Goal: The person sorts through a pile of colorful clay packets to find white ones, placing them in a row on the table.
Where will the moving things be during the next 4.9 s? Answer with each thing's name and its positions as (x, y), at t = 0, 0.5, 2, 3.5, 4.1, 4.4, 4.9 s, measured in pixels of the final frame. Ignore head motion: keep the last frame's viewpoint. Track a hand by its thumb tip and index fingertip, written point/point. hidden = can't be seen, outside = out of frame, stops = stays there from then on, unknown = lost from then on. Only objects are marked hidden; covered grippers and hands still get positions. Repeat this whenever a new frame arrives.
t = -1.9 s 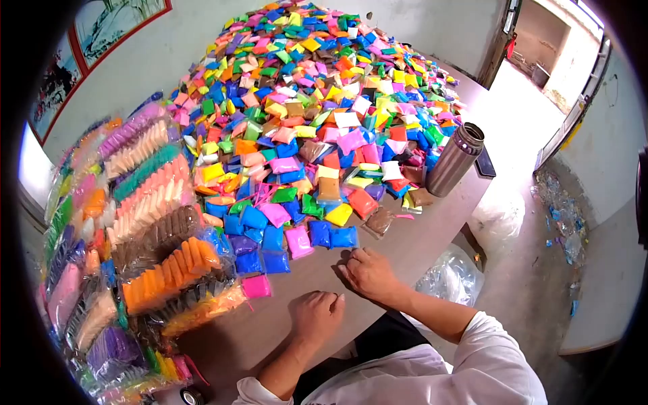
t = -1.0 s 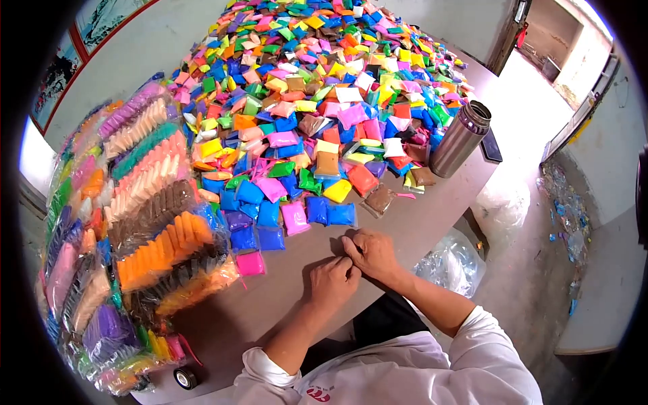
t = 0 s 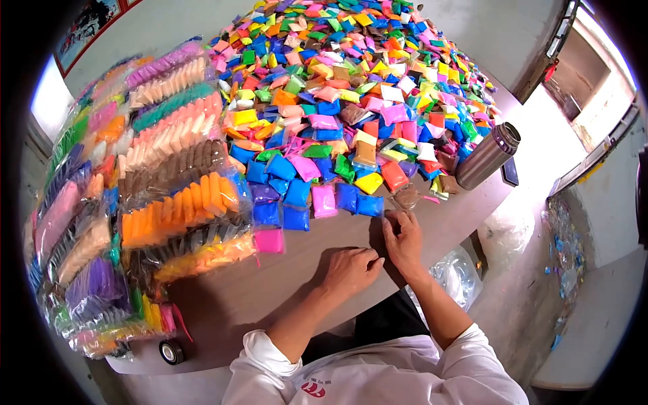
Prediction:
left hand: (380, 260)/(370, 262) (367, 244)/(363, 249) (364, 249)/(360, 253) (373, 250)/(368, 252) (370, 253)/(364, 253) (366, 253)/(362, 256) (337, 225)/(351, 242)
right hand: (386, 222)/(389, 216) (364, 209)/(372, 192) (307, 204)/(309, 198) (330, 201)/(324, 198) (314, 194)/(314, 187) (290, 213)/(285, 205) (261, 207)/(256, 191)

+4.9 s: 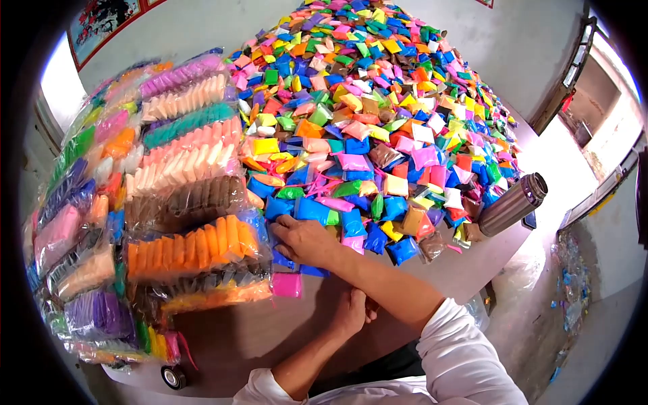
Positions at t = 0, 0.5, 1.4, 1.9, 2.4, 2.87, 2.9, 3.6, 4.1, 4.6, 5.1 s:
white clay packet: (422, 133) (422, 133) (422, 133) (422, 133) (422, 133) (422, 133) (422, 133) (422, 133) (422, 133) (421, 132) (390, 264)
pink clay packet: (352, 162) (352, 162) (352, 162) (352, 162) (346, 173) stops
left hand: (361, 278)/(373, 295) (374, 289)/(375, 296) (391, 302)/(386, 303) (393, 300)/(385, 305) (392, 303)/(384, 307) (392, 304)/(387, 305) (392, 304)/(386, 305) (394, 304)/(388, 306) (394, 304)/(390, 305) (394, 301)/(389, 302) (375, 281)/(377, 295)
right hand: (281, 250)/(276, 233) (295, 247)/(292, 238) (388, 146)/(401, 145) (387, 146)/(391, 146) (362, 191)/(357, 179) (396, 191)/(399, 177) (402, 189)/(405, 174) (440, 175)/(439, 167) (441, 156)/(446, 151) (420, 137)/(428, 125) (397, 261)/(391, 256)

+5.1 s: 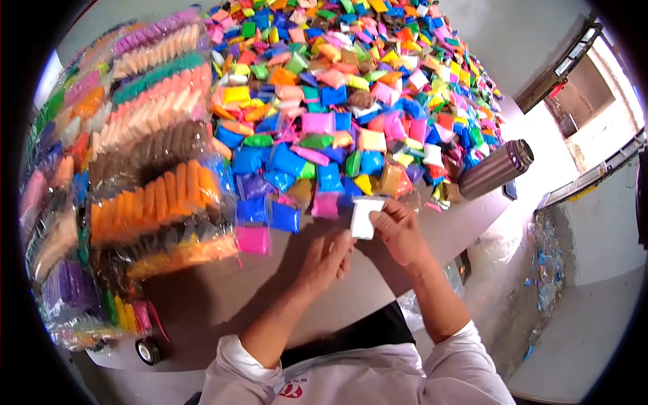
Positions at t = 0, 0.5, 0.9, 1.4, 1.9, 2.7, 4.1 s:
white clay packet: (364, 218) (368, 241) (372, 243) (368, 242) (374, 241) (368, 237) (364, 237)
left hand: (348, 234)/(350, 251) (366, 252)/(356, 257) (369, 254)/(358, 259) (364, 250)/(355, 258) (367, 253)/(356, 263) (364, 249)/(357, 260) (363, 243)/(357, 256)
right hand: (372, 214)/(366, 209) (370, 237)/(364, 231) (372, 236)/(366, 236) (367, 242)/(359, 242) (371, 242)/(364, 246) (369, 246)/(362, 248) (372, 241)/(367, 238)

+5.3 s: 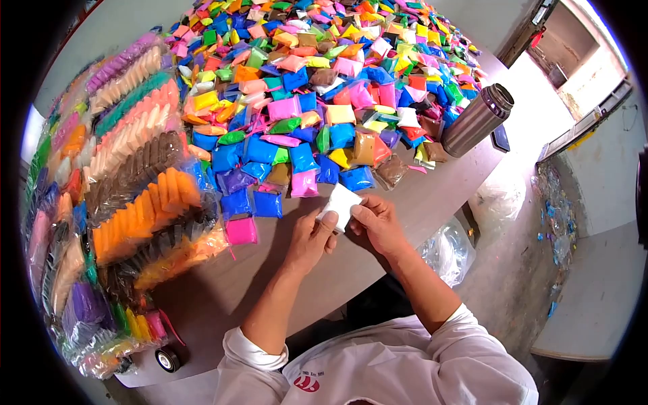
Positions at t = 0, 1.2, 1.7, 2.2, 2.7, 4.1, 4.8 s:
white clay packet: (339, 208) (349, 214) (348, 214) (349, 214) (322, 210) (242, 277) (240, 277)
left hand: (335, 212)/(340, 223) (350, 225)/(342, 239) (349, 224)/(343, 238) (350, 224)/(343, 237) (364, 249)/(358, 245) (369, 250)/(360, 251) (367, 251)/(359, 252)
right hand: (355, 207)/(350, 211) (358, 206)/(348, 220) (357, 206)/(348, 218) (349, 214)/(342, 211) (321, 209)/(319, 196) (243, 281)/(240, 272) (253, 281)/(247, 278)

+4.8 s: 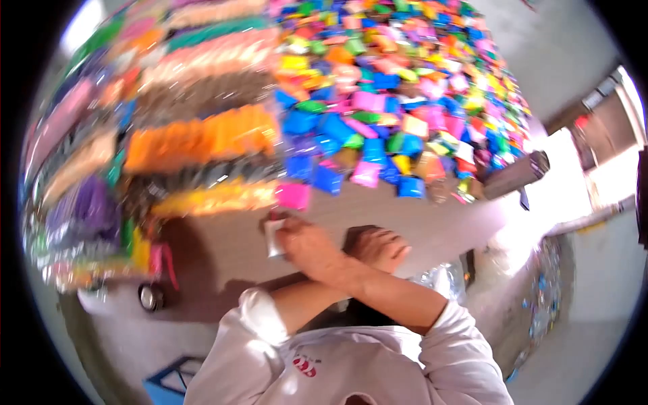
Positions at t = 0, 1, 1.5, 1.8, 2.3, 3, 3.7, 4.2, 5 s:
white clay packet: (275, 238) (280, 237) (280, 237) (280, 237) (280, 237) (280, 237) (280, 237) (280, 237) (218, 245)
white clay packet: (465, 153) (465, 168) (411, 225) (411, 224) (411, 226) (412, 220) (333, 229) (307, 235) (239, 245)
left hand: (407, 250)/(399, 250) (401, 223)/(389, 234) (410, 236)/(387, 242) (411, 235)/(394, 240) (408, 236)/(393, 238) (407, 236)/(393, 238) (401, 259)/(412, 250) (402, 259)/(396, 254) (405, 257)/(403, 250)
right hand: (289, 246)/(284, 241) (465, 168)/(468, 162) (415, 224)/(408, 222) (417, 221)/(410, 219) (414, 221)/(407, 215) (415, 219)/(409, 212) (335, 232)/(345, 220) (316, 238)/(321, 219) (242, 245)/(245, 236)

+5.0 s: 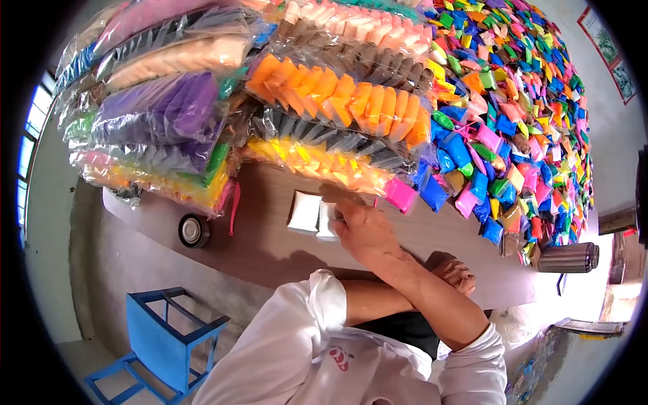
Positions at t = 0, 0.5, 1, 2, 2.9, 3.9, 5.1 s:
white clay packet: (305, 211) (278, 204) stops
white clay packet: (329, 220) (302, 212) stops
white clay packet: hidden hidden (523, 156) (524, 186) (485, 252) stops
left hand: (464, 292)/(466, 285) (469, 291)/(471, 282) (473, 289)/(464, 285) (475, 248)/(464, 257) (479, 268)/(463, 274) (482, 272)/(459, 282) (481, 274)/(457, 283)
right hand: (336, 222)/(342, 214) (334, 218)/(333, 216) (525, 167)/(523, 161) (531, 190)/(526, 190) (494, 252)/(488, 248) (502, 252)/(489, 250) (492, 259)/(486, 254)

